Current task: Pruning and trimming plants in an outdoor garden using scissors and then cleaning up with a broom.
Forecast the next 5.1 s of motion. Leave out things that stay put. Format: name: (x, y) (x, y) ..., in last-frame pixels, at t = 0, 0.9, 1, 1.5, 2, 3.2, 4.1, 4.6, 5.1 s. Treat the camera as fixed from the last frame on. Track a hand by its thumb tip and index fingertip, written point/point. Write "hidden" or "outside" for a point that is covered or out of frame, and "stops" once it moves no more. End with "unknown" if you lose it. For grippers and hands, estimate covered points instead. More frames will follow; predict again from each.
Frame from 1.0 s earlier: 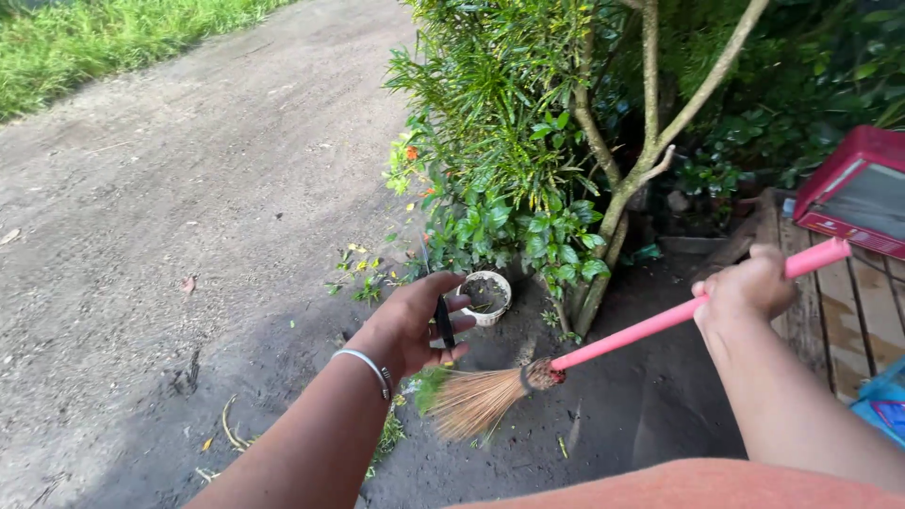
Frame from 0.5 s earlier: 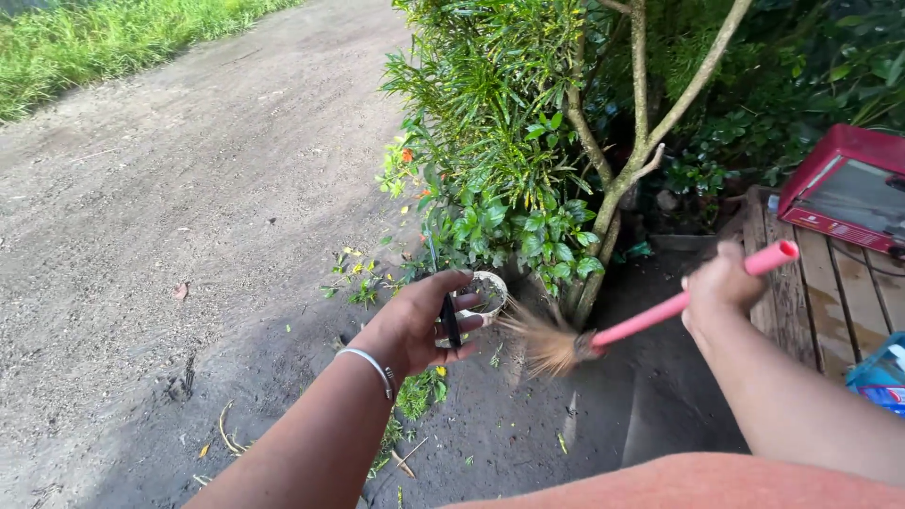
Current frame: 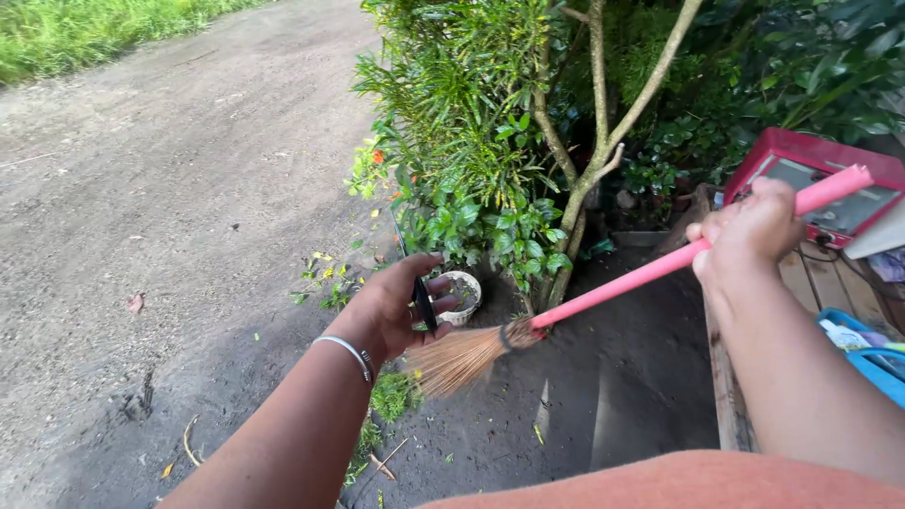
stick broom with pink handle: (615, 288) (498, 270) (471, 276) (416, 342) (358, 311) (335, 321) (388, 280) (345, 284) (376, 270)
black-handled scissors: (419, 293) (358, 290) (354, 281) (298, 287) (231, 281) (208, 289) (194, 285) (209, 283) (184, 290)
yellow-green leaf clippings: (328, 279) (328, 279) (328, 279) (328, 279) (267, 265) (218, 269) (224, 249) (145, 270) (225, 253)
left hand: (435, 259)/(437, 269) (369, 255)/(376, 265) (368, 253)/(370, 262) (304, 255)/(314, 262) (235, 247)/(251, 257) (214, 255)/(233, 268) (198, 250)/(214, 259) (212, 248)/(230, 256) (185, 256)/(204, 263)
right hand: (763, 182)/(758, 203) (583, 213)/(578, 225) (521, 224)/(514, 239) (449, 329)/(451, 342) (400, 324)/(395, 322) (383, 341)/(378, 331) (409, 292)/(409, 292) (386, 292)/(382, 284) (400, 279)/(402, 277)

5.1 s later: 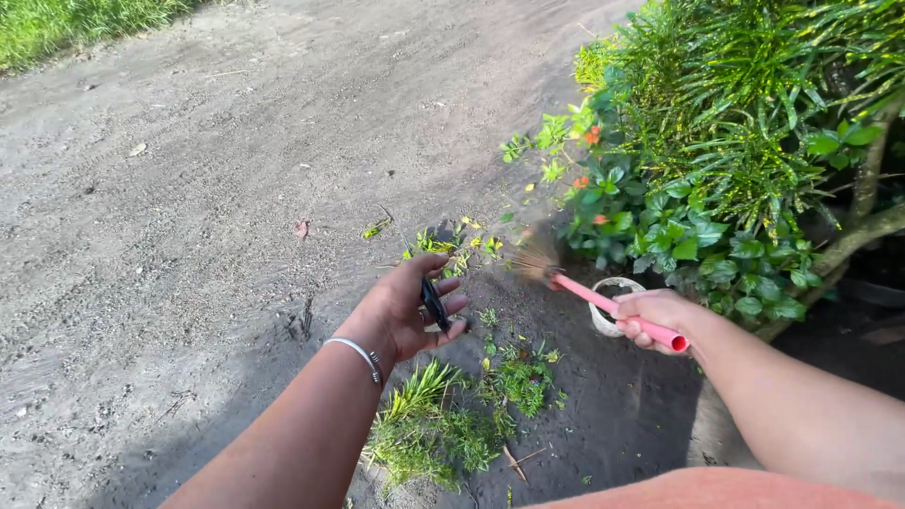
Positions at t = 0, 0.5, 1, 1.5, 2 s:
stick broom with pink handle: (584, 293) (594, 308) (535, 287) (689, 271) outside
black-handled scissors: (430, 297) (433, 291) (459, 287) (521, 267) (606, 261)
yellow-green leaf clippings: (447, 247) (429, 249) (420, 261) stops
left hand: (443, 260)/(447, 266) (443, 251)/(448, 260) (469, 249)/(481, 258) (544, 228)/(542, 241) (636, 220)/(628, 232)
right hand: (618, 314)/(613, 308) (630, 326)/(625, 327) (606, 297)/(590, 288) (802, 219)/(789, 228) outside

